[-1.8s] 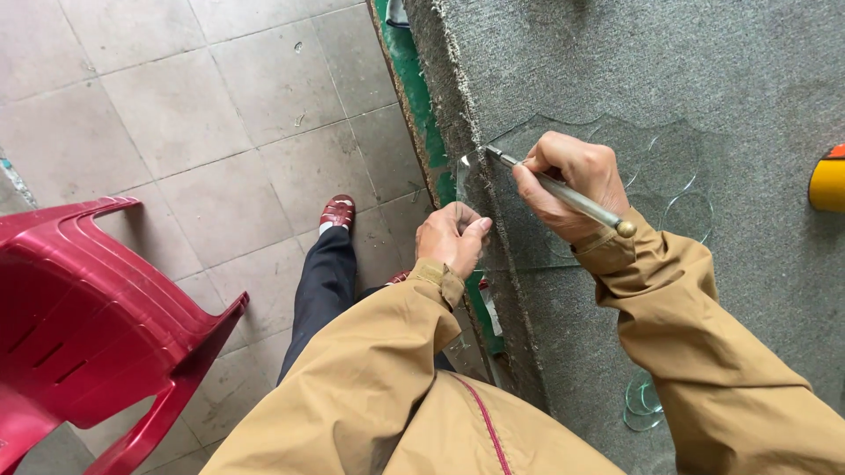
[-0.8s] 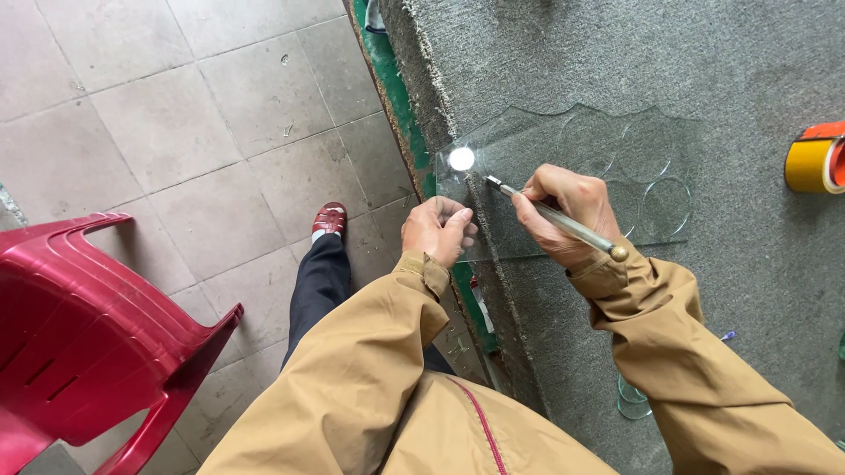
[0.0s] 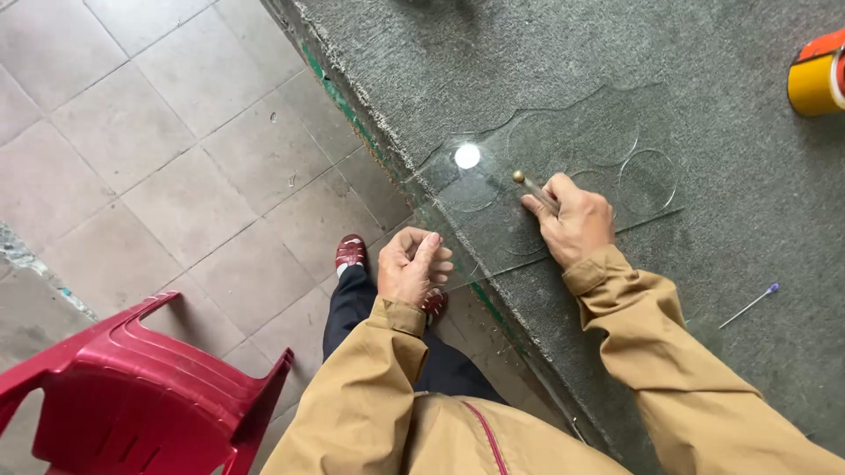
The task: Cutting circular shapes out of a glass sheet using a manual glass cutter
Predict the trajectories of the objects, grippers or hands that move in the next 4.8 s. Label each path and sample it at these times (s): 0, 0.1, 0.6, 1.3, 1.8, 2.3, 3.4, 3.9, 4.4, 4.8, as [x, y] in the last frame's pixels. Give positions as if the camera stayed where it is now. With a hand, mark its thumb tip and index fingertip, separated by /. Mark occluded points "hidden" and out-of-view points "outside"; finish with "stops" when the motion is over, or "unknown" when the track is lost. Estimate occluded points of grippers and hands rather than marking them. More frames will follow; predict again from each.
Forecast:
pen-style glass cutter with brass ball end: [544, 199] [548, 197] [533, 348] [484, 368] [475, 334] [446, 305] [445, 395] outside outside outside
glass sheet scored with circles: [548, 185] [552, 184] [553, 204] [558, 204] [554, 200] [555, 201] [562, 198] stops
small round glass piece: hidden hidden hidden hidden hidden hidden [411, 295] [552, 335] [581, 326] [564, 331]
left hand: [437, 233]/[439, 240] [436, 233]/[438, 239] [430, 271]/[428, 277] [417, 274]/[412, 279] [410, 266]/[408, 272] [410, 268]/[410, 273] [403, 325]/[413, 310] [546, 359]/[545, 333] [575, 336]/[567, 334] [544, 357]/[530, 375]
right hand: [530, 194]/[549, 204] [528, 193]/[549, 204] [535, 374]/[530, 329] [489, 377]/[489, 364] [492, 348]/[481, 323] [464, 314]/[451, 297] [449, 390]/[444, 383] outside outside [675, 470]/[679, 463]

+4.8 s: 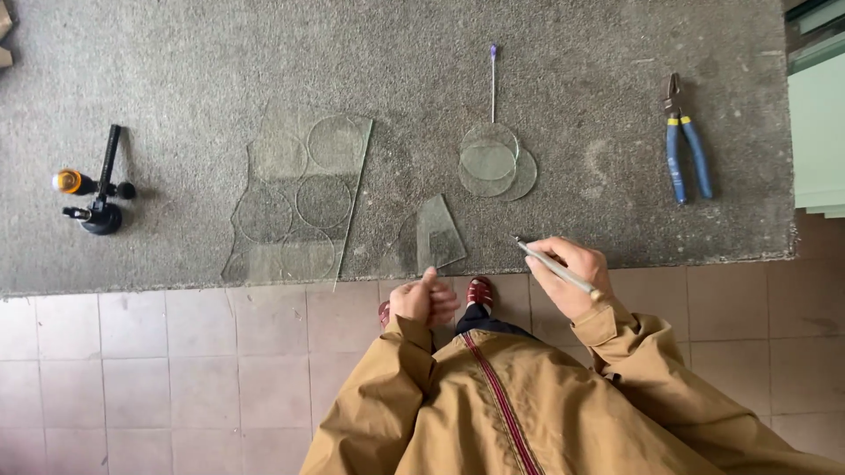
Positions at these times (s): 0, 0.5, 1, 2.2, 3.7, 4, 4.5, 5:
pen-style glass cutter with brass ball end: [557, 268] [507, 270] [491, 278] [466, 378] [533, 376] [523, 380] [519, 388] [520, 392]
small round glass piece: [430, 240] [429, 236] [429, 234] [395, 329] [444, 325] [443, 327] [444, 319] [437, 318]
left hand: [436, 270]/[448, 287] [421, 242]/[395, 226] [431, 240]/[398, 224] [396, 328]/[390, 327] [445, 331]/[435, 330] [442, 327]/[435, 327] [438, 315]/[423, 323] [440, 318]/[424, 326]
right hand: [533, 255]/[532, 247] [481, 262]/[480, 257] [465, 261]/[477, 268] [473, 380]/[472, 394] [531, 382]/[528, 395] [533, 382]/[528, 394] [520, 397]/[517, 412] [530, 392]/[524, 404]

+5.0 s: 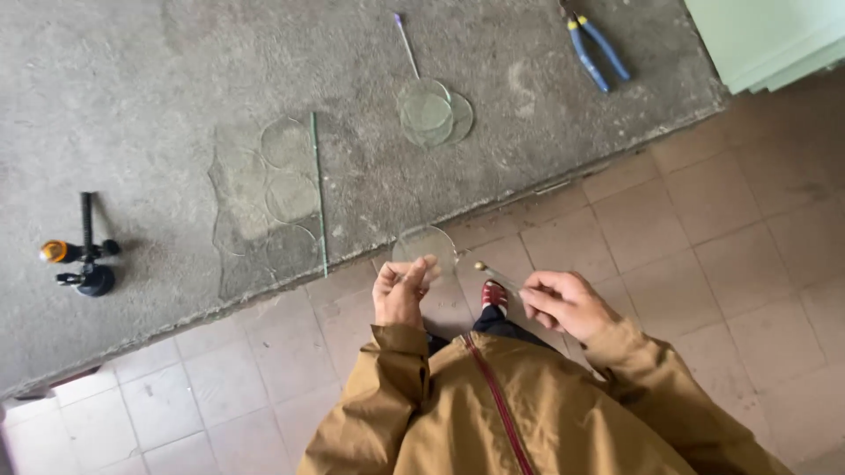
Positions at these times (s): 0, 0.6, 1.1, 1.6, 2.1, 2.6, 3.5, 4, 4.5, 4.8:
pen-style glass cutter with brass ball end: [519, 292] [579, 287] [517, 264] [450, 239] [331, 261] [325, 228] [328, 245] [335, 255] [253, 250] [257, 246]
glass sheet scored with circles: [269, 208] [269, 208] [269, 208] [296, 197] [310, 183] [309, 182] [307, 182] [301, 181] [297, 180] [293, 175]
small round glass piece: [425, 256] [437, 142] [424, 107] stops
left hand: [427, 254]/[415, 266] [431, 156]/[427, 152] [396, 132]/[369, 123] [238, 298]/[246, 305] [315, 284]/[319, 293] [311, 271]/[318, 277] [308, 269]/[314, 275] [308, 272]/[314, 278] stops
right hand: [528, 287]/[527, 302] [584, 298]/[580, 303] unknown

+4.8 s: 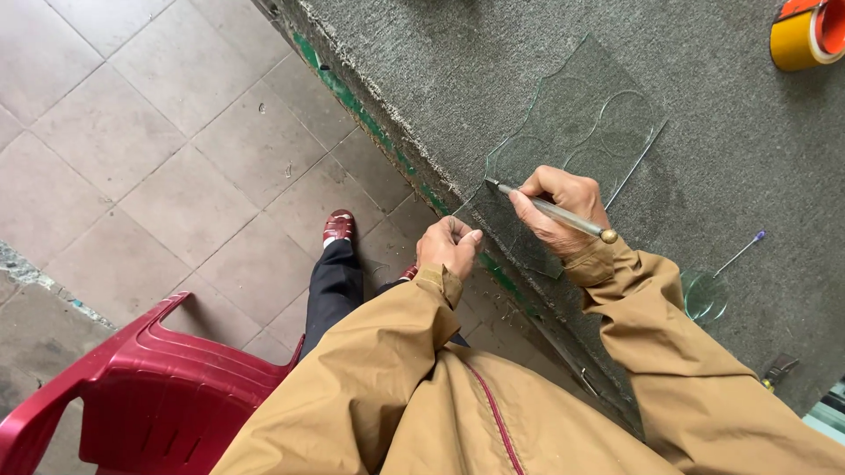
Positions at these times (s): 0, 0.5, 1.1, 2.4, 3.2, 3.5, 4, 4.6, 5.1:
pen-style glass cutter with brass ball end: [552, 210] [548, 212] [558, 235] [501, 311] [444, 263] [450, 261] [454, 262] [581, 377] [666, 376]
glass sheet scored with circles: [565, 158] [566, 157] [565, 159] [532, 170] [541, 180] [546, 178] [548, 175] [552, 167] [552, 167]
small round glass piece: hidden hidden hidden hidden hidden hidden hidden [508, 298] [607, 354]
left hand: [477, 236]/[472, 242] [475, 236]/[472, 241] [478, 237]/[474, 238] [435, 243]/[427, 245] [442, 256]/[435, 259] [446, 257]/[439, 261] [433, 262]/[424, 265] [510, 297]/[502, 287] [598, 324]/[592, 321]
right hand: [515, 194]/[525, 199] [510, 194]/[522, 201] [522, 211]/[537, 222] [497, 309]/[492, 297] [451, 267]/[446, 251] [458, 266]/[452, 252] [459, 268]/[453, 256] [563, 366]/[549, 360] [636, 364]/[637, 377]

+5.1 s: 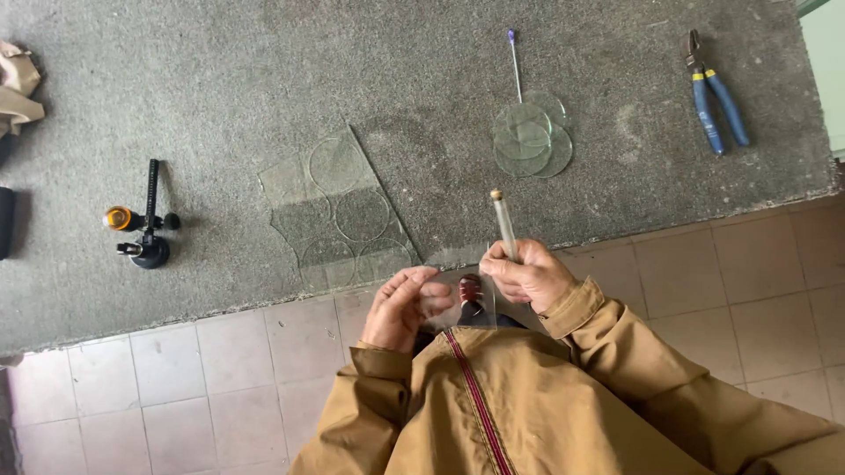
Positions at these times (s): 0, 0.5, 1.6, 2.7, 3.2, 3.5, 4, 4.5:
pen-style glass cutter with brass ball end: [508, 240] [616, 239] [551, 213] [607, 296] [582, 356] [611, 372] [672, 350] [664, 328]
small round glass piece: [456, 280] [454, 237] [467, 212] [480, 261] [493, 305] [517, 311] [534, 296] [536, 290]
left hand: [423, 274]/[433, 269] [448, 248]/[441, 243] [463, 223]/[436, 215] [479, 263]/[471, 263] [496, 316]/[490, 311] [521, 318]/[513, 313] [549, 304]/[531, 292] [555, 297]/[537, 291]
right hand: [479, 262]/[490, 268] [592, 227]/[575, 245] [521, 211]/[529, 210] [595, 300]/[599, 297] [579, 359]/[571, 361] [608, 366]/[600, 368] [674, 348]/[664, 354] [667, 327]/[656, 332]

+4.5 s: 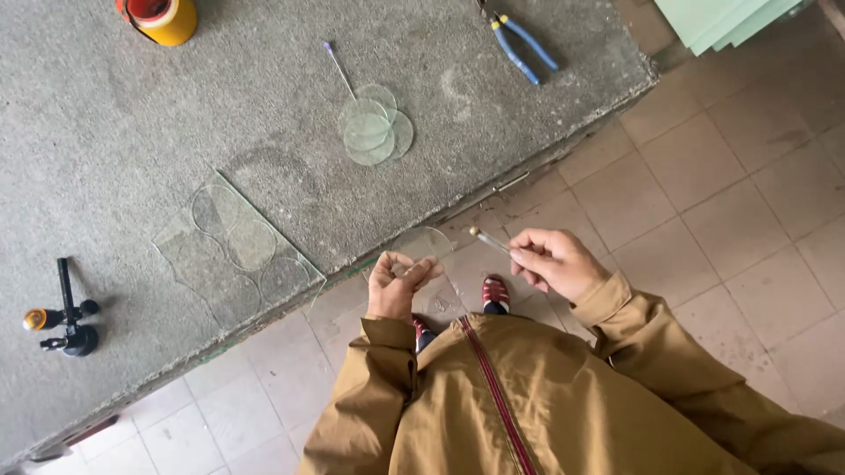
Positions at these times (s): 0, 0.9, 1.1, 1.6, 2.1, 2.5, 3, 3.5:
pen-style glass cutter with brass ball end: [512, 253] [531, 250] [535, 250] [458, 234] [373, 217] [298, 201] [222, 222] [216, 235]
glass sheet scored with circles: [238, 253] [238, 253] [238, 253] [238, 253] [238, 253] [207, 258] [205, 250] [195, 260]
small round glass piece: [422, 259] [362, 122] [357, 117] [357, 117] [357, 117] [357, 117] hidden hidden
left hand: [428, 259]/[412, 258] [346, 142]/[319, 138] [329, 242]/[308, 258] [112, 405]/[66, 403] [62, 443]/[59, 439] [282, 310]/[292, 310] [277, 293]/[285, 296] [267, 296]/[275, 301]

